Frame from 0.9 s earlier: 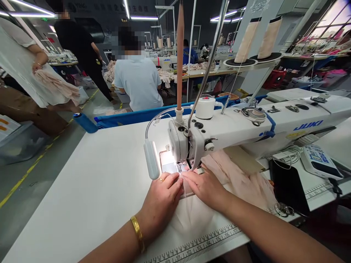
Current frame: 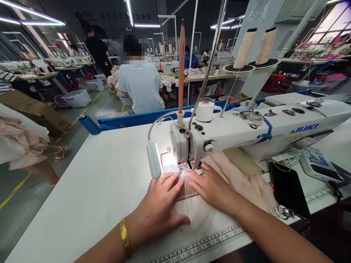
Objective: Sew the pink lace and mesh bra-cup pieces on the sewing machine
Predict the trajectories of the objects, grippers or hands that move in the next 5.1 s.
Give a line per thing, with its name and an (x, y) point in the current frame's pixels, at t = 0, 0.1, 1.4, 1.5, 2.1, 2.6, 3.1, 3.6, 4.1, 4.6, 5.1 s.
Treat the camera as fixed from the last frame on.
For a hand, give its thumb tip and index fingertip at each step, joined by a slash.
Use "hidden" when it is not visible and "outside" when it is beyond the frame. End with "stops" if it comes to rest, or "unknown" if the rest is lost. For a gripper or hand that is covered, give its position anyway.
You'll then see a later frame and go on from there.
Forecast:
sheer pink mesh cup piece: (192, 201) (190, 201) (184, 174) (184, 175) (187, 196) (186, 194) (183, 186) (183, 174) (185, 188) (184, 184) (184, 185)
left hand: (188, 218)/(186, 183) (189, 241)/(188, 189) (179, 180)/(181, 185) (183, 180)/(183, 186) (182, 197)/(190, 203) (181, 188)/(187, 190) (179, 182)/(183, 186) (175, 177)/(176, 187) (179, 193)/(185, 197) (176, 184)/(183, 185) (172, 187)/(180, 195)
right hand: (194, 179)/(186, 176) (198, 179)/(187, 177) (191, 172)/(185, 173) (192, 173)/(188, 176) (196, 204)/(192, 202) (194, 195)/(196, 195) (189, 187)/(188, 190) (193, 170)/(193, 179) (188, 196)/(200, 197) (189, 191)/(191, 191) (190, 188)/(192, 190)

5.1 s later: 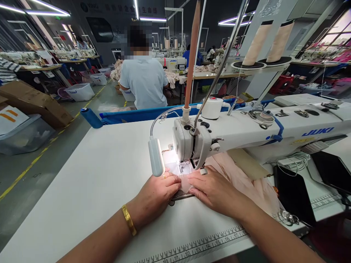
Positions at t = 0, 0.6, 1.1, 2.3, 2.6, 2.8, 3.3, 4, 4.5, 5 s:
sheer pink mesh cup piece: (185, 183) (185, 179) (184, 176) (186, 187) (187, 189) (187, 188) (185, 185) (187, 180) (185, 185) (184, 179)
left hand: (172, 185)/(180, 193) (174, 180)/(182, 186) (177, 178)/(181, 179) (183, 197)/(180, 193) (184, 195)/(188, 190) (184, 194)/(186, 189) (181, 193)/(182, 186) (183, 179)/(183, 183) (177, 192)/(184, 198) (176, 179)/(182, 184)
right hand: (191, 187)/(192, 190) (192, 182)/(193, 186) (192, 179)/(188, 176) (198, 186)/(197, 192) (197, 187)/(194, 192) (197, 187)/(193, 191) (196, 186)/(187, 185) (189, 180)/(189, 187) (191, 191)/(196, 200) (192, 181)/(186, 184)

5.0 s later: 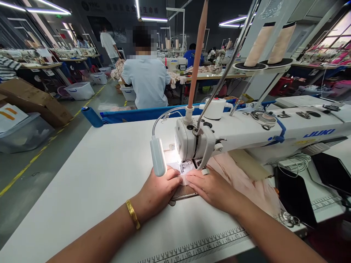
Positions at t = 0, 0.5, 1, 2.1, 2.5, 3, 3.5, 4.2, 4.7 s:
sheer pink mesh cup piece: (185, 179) (185, 183) (183, 170) (169, 197) (177, 192) (181, 190) (182, 193) stops
left hand: (177, 179)/(183, 184) (172, 187)/(181, 190) (178, 176)/(183, 176) (162, 175)/(162, 181) (167, 180)/(166, 187) (170, 182)/(174, 184) (173, 181)/(184, 177) (172, 182)/(182, 180) (173, 182)/(181, 180)
right hand: (193, 181)/(187, 184) (195, 183)/(187, 186) (193, 177)/(185, 172) (186, 219)/(174, 227) (183, 193)/(186, 184) (184, 188)/(181, 174) (188, 183)/(189, 192) (186, 182)/(188, 192) (185, 182)/(186, 192)

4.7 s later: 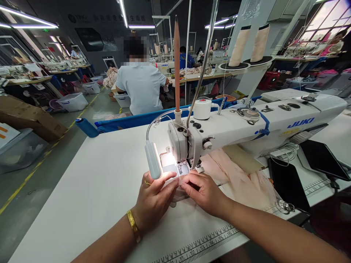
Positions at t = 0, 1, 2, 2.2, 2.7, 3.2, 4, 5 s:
sheer pink mesh cup piece: (182, 193) (190, 219) (188, 211) (189, 208) (193, 200) (191, 202) (188, 177) (185, 187)
left hand: (172, 183)/(179, 181) (182, 202)/(187, 207) (179, 188)/(183, 197) (180, 188)/(184, 194) (180, 185)/(186, 182) (180, 184)/(183, 185) (179, 181)/(178, 188) (177, 181)/(182, 183)
right hand: (183, 183)/(185, 192) (194, 208)/(195, 211) (190, 180)/(189, 182) (190, 183)/(184, 187) (192, 176)/(185, 177) (190, 188)/(185, 188) (192, 171)/(190, 185) (189, 196)/(192, 192)

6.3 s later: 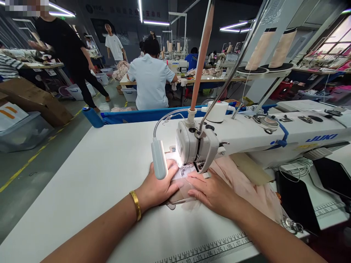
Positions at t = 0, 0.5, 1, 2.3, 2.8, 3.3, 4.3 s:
sheer pink mesh cup piece: (184, 186) (183, 178) (186, 181) (183, 177) (180, 172) (172, 172) (138, 158)
left hand: (180, 181)/(178, 173) (183, 204)/(185, 198) (182, 197)/(182, 200) (174, 186)/(183, 188) unknown
right hand: (189, 190)/(189, 185) (193, 192)/(183, 189) (197, 190)/(191, 193) (197, 182)/(186, 179) (197, 179)/(186, 176) (195, 180)/(185, 178) (194, 182)/(186, 180)

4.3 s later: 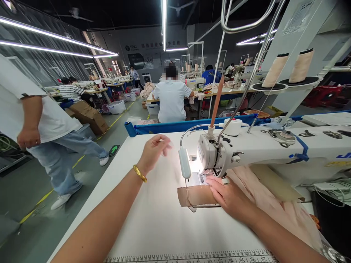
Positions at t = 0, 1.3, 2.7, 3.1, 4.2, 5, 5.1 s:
sheer pink mesh cup piece: (171, 159) (143, 210) (153, 172) stops
sheer pink mesh cup piece: hidden hidden (233, 176) (239, 192) (207, 210) (214, 218) (214, 223)
left hand: (168, 139)/(167, 144) (124, 185)/(127, 190) (168, 191)/(172, 181) (205, 210)/(214, 199) (193, 221)/(206, 224) (194, 208)/(198, 214) (193, 207)/(198, 212)
right hand: (214, 188)/(206, 185) (140, 198)/(147, 193) (236, 177)/(234, 178) (244, 203)/(238, 207) (205, 231)/(200, 219) (220, 211)/(222, 221) (221, 210)/(222, 217)

